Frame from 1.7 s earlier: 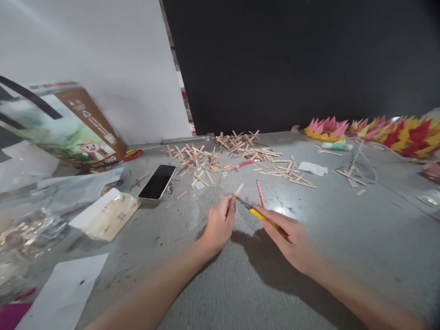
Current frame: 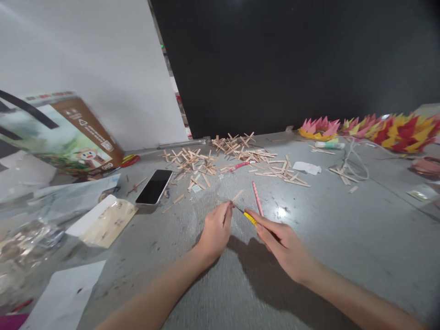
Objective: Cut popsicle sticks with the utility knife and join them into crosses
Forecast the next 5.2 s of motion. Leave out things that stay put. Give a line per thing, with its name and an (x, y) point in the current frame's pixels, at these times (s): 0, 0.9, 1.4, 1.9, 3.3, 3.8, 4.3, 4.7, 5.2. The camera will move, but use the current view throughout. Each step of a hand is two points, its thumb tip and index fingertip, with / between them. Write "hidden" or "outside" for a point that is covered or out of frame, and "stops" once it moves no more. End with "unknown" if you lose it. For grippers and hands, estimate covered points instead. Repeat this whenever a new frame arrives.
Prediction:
left hand: (229, 208)/(236, 210) (232, 210)/(238, 213) (231, 211)/(230, 225) (230, 209)/(233, 219) (231, 208)/(237, 210) (233, 211)/(238, 217) (232, 205)/(236, 213) (232, 207)/(235, 216) (234, 211)/(239, 218)

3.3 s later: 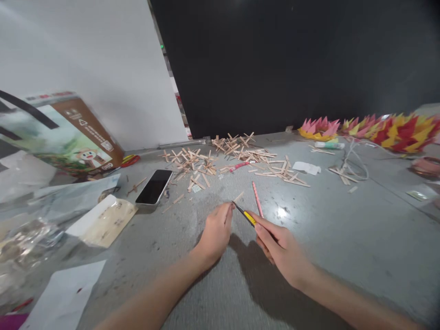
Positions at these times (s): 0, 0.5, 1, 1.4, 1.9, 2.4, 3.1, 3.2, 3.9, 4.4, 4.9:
yellow utility knife: (250, 217) (249, 216) (247, 216) (248, 217) (249, 216) (249, 216) (274, 205) (274, 206) (262, 213) (257, 212) (258, 213)
wooden popsicle stick: (236, 199) (238, 200) (235, 198) (235, 199) (239, 201) (240, 201) (239, 204) (243, 209) (230, 208) (230, 203) (242, 205)
left hand: (230, 208)/(237, 210) (233, 211)/(237, 217) (232, 205)/(236, 212) (231, 207)/(235, 215) (234, 211)/(239, 218) (234, 210)/(240, 213) (238, 210)/(241, 207) (242, 211)/(242, 213) (244, 210)/(249, 219) (239, 209)/(238, 214) (241, 211)/(243, 224)
right hand: (256, 224)/(246, 213) (255, 221)/(246, 211) (253, 222)/(244, 213) (252, 222)/(244, 213) (253, 219)/(244, 211) (254, 219)/(244, 213) (261, 208)/(265, 211) (261, 209)/(263, 208) (253, 217)/(252, 222) (264, 214)/(251, 206) (264, 214)/(251, 209)

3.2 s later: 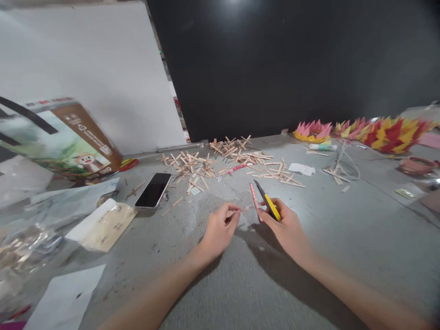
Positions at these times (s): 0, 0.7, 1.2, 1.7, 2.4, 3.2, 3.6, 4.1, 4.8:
yellow utility knife: (272, 206) (260, 214) (255, 213) stops
wooden popsicle stick: (241, 210) (229, 209) (229, 205) (240, 206) (242, 206) (245, 210) stops
left hand: (240, 212)/(241, 214) (242, 210)/(248, 220) (237, 210)/(237, 214) (240, 212)/(242, 225) (241, 213)/(242, 226) (243, 217)/(244, 230) stops
right hand: (259, 209)/(261, 208) (252, 217)/(251, 223) (262, 214)/(249, 207) (262, 215)/(250, 210) (261, 214)/(249, 211) (262, 216)/(248, 214) (262, 217)/(248, 213) stops

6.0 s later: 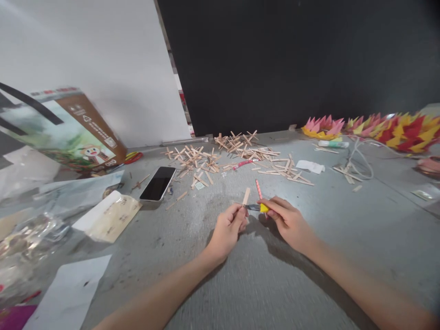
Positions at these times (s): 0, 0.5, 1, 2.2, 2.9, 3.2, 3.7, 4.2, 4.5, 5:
yellow utility knife: (263, 208) (275, 198) (264, 223) (254, 216) stops
wooden popsicle stick: (245, 200) (239, 198) (235, 210) (238, 197) (240, 200) stops
left hand: (247, 208)/(247, 219) (242, 205)/(244, 206) (247, 210)/(243, 215) (238, 205)/(240, 216) (237, 207)/(238, 219) (237, 208)/(238, 219) (237, 210)/(235, 222) stops
right hand: (270, 210)/(257, 205) (279, 201)/(269, 198) (259, 227)/(256, 224) (262, 226)/(250, 210) stops

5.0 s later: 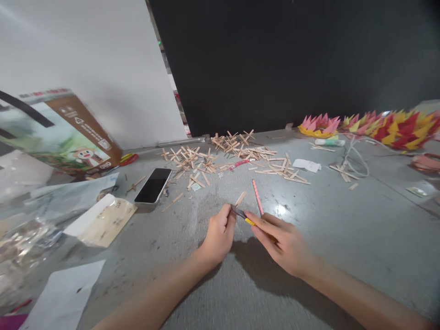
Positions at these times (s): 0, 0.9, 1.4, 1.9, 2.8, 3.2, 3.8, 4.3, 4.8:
left hand: (233, 212)/(231, 223) (233, 211)/(231, 224) (234, 211)/(238, 218) (236, 209)/(238, 216) (231, 212)/(234, 211) (231, 213)/(233, 214) (232, 212)/(232, 213) stops
right hand: (257, 231)/(245, 213) (257, 230)/(245, 212) (255, 225)/(244, 210) (255, 219)/(246, 211) (254, 224)/(244, 219) (255, 226)/(243, 217) (255, 223)/(243, 214) (253, 223)/(242, 213) (252, 221)/(240, 212)

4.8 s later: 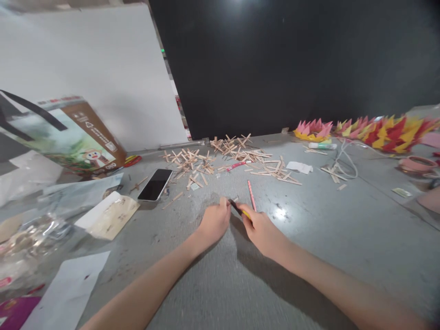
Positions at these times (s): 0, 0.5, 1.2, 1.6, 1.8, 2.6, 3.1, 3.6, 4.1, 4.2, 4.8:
right hand: (245, 217)/(234, 209) (245, 216)/(234, 208) (245, 216)/(234, 208) (245, 216)/(234, 208) (246, 217)/(236, 209) (247, 218)/(238, 209) (248, 219)/(238, 210) (248, 222)/(238, 212) (249, 221)/(239, 211) (249, 221)/(239, 212) (252, 215)/(243, 200)

